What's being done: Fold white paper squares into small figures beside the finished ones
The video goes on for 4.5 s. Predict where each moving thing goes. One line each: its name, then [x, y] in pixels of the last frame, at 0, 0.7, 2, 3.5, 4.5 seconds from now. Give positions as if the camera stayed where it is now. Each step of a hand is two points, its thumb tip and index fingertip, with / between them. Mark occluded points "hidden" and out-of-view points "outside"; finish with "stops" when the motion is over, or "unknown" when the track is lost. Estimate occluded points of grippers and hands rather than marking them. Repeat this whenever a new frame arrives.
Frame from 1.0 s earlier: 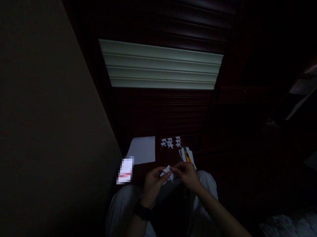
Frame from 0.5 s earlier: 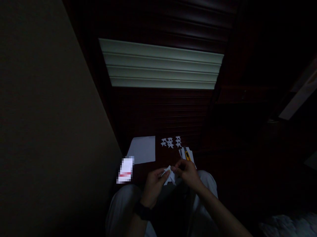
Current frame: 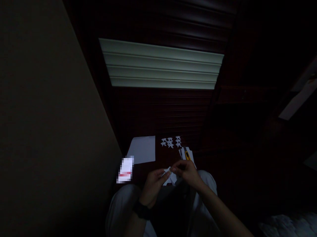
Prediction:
white folded paper figure: [169, 176] [170, 175] [174, 183] [174, 178] [174, 177]
left hand: [170, 173]/[173, 169] [174, 173]/[172, 170] [178, 180]/[177, 177] [177, 177]/[172, 172] [178, 180]/[175, 173]
right hand: [173, 169]/[172, 170] [176, 165]/[176, 168] [178, 173]/[179, 175] [176, 176]/[177, 176] [177, 177]/[177, 166]

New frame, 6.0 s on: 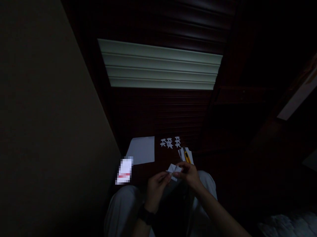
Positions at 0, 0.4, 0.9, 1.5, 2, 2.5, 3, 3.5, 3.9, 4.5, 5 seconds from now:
white folded paper figure: [173, 172] [172, 168] [167, 167] [162, 151] [161, 143] [161, 142] [162, 143] stops
left hand: [171, 175]/[172, 174] [171, 171]/[172, 170] [166, 166]/[165, 169] [159, 153]/[160, 148] [160, 142]/[161, 143] stops
right hand: [175, 174]/[176, 167] [175, 165]/[175, 169] [170, 167]/[170, 165] [165, 152]/[166, 150] [166, 143]/[163, 142] [163, 143]/[164, 137] [163, 143]/[164, 142] [164, 142]/[164, 145] [162, 145]/[162, 139] [163, 147]/[161, 145] [162, 149]/[161, 147]

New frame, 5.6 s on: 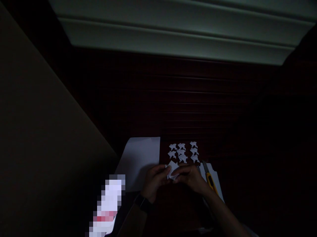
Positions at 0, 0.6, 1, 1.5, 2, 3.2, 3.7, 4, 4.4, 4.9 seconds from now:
white folded paper figure: [173, 170] [172, 173] [173, 172] [177, 165] [175, 164] [174, 165] stops
left hand: [170, 169]/[171, 169] [171, 169]/[174, 168] [173, 169]/[176, 170] [178, 174]/[179, 173] [174, 171]/[176, 170] [173, 169]/[169, 167] stops
right hand: [174, 182]/[173, 176] [177, 180]/[175, 174] [178, 179]/[177, 175] [182, 172]/[181, 168] [180, 170]/[180, 169] stops

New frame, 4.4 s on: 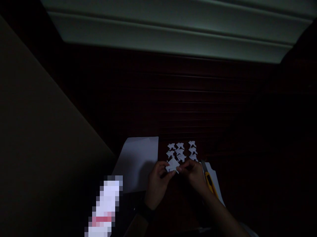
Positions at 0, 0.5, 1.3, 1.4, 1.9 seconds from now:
left hand: [174, 171]/[170, 166] [171, 170]/[168, 167] [171, 169]/[167, 165] [171, 169]/[167, 159] [169, 169]/[162, 158]

